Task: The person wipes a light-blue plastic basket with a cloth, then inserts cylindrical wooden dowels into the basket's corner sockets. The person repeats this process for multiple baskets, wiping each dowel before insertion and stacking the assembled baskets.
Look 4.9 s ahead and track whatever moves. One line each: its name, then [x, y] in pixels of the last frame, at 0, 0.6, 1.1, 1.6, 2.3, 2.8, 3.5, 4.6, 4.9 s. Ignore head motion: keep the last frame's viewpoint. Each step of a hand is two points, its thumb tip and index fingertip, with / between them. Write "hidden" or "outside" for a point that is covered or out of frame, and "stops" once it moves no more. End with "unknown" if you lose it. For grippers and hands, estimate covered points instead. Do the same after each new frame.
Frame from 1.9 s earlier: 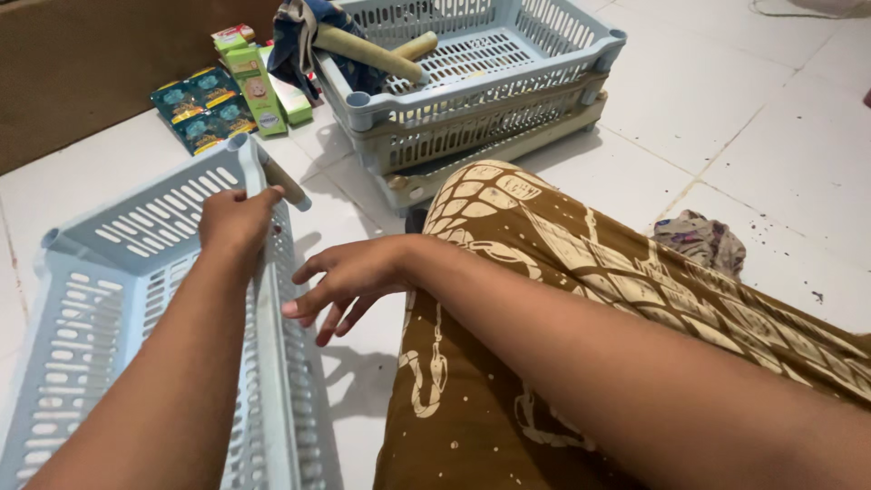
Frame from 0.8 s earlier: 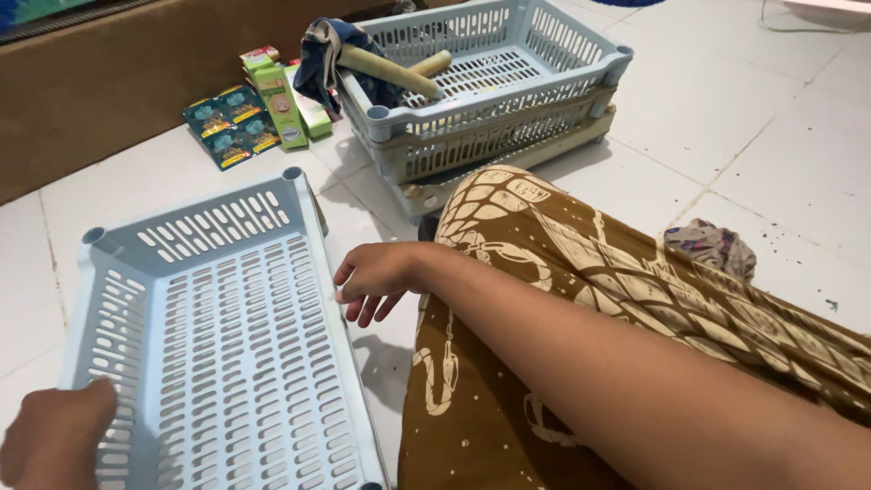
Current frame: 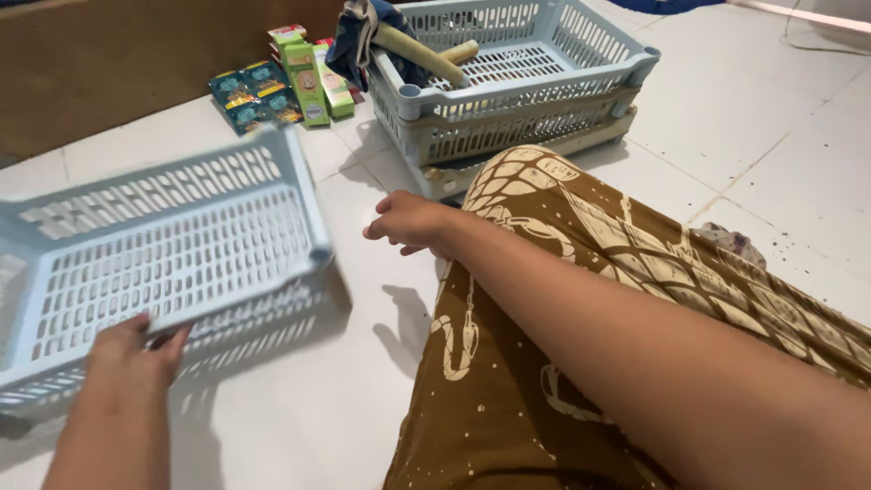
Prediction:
light-blue plastic basket: [157, 265] [165, 241] [183, 231] [360, 219] stops
cream dowel with blue tip: [422, 54] [422, 54] [422, 54] [422, 54] [422, 54] [425, 57] [551, 9] [733, 157] [741, 165]
beige floral rag: [731, 244] [731, 244] [731, 244] [731, 244] [731, 244] [731, 244] [731, 244] [772, 230] [771, 223]
left hand: [145, 315]/[142, 307] [188, 266]/[190, 262] [208, 260]/[212, 259] [315, 201]/[316, 206] [404, 63]/[396, 50] [398, 62]/[392, 33] [524, 2]/[490, 26] [716, 189]/[713, 194] [712, 191]/[714, 196]
right hand: [366, 232]/[382, 212] [367, 237]/[376, 220] [365, 240]/[373, 222] [387, 174]/[380, 152] [493, 149]/[485, 142] [501, 153]/[495, 147] [698, 227]/[695, 222] [809, 209]/[788, 212] [783, 204]/[752, 207]

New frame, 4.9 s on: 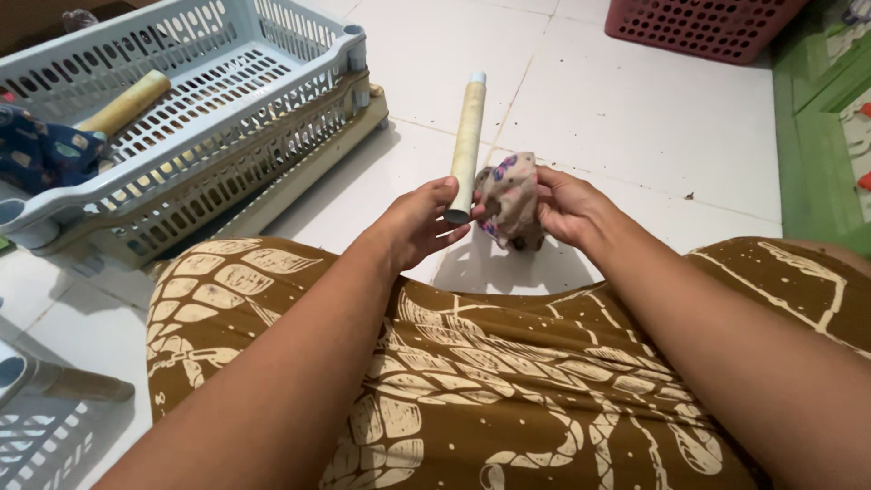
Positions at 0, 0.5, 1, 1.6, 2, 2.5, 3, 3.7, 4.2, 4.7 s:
cream dowel with blue tip: [468, 147] [507, 166] [518, 206] [505, 208] [491, 202] [444, 208] [408, 200] [276, 128] [49, 192] outside
beige floral rag: [509, 200] [488, 234] [525, 218] [529, 221] [498, 224] [476, 234] [484, 235] [489, 241] [425, 263] [425, 263]
left hand: [454, 184]/[464, 183] [484, 208]/[472, 194] [494, 241]/[487, 224] [475, 252]/[466, 218] [484, 218]/[477, 223] [422, 178]/[420, 193] [384, 166]/[383, 193] [217, 62]/[243, 83] outside outside
right hand: [529, 161]/[508, 171] [481, 191]/[472, 211] [556, 159]/[534, 174] [570, 162]/[544, 169] [490, 184]/[470, 197] [471, 229]/[459, 211] [492, 215]/[474, 210] [509, 219]/[500, 212] [147, 151]/[175, 143] outside

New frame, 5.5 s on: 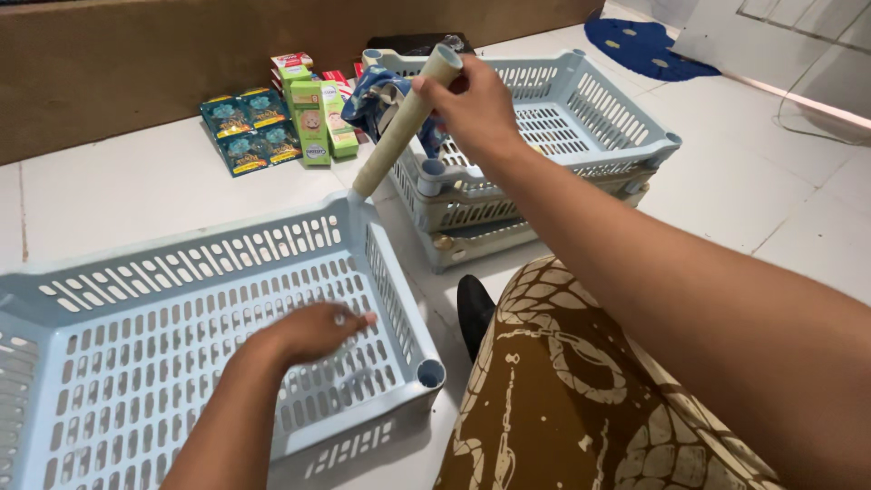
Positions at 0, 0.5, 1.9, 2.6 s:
cream dowel with blue tip: [404, 122] [387, 115] [352, 81] [474, 68]
dark blue patterned cloth: [378, 103] [378, 103] [423, 97] [466, 119]
left hand: [375, 313]/[353, 322] [343, 192]/[337, 159] [369, 113]/[359, 112] [435, 100]/[441, 85]
right hand: [418, 81]/[434, 83] [390, 67]/[408, 55] [461, 48]/[445, 64] [478, 94]/[454, 102]

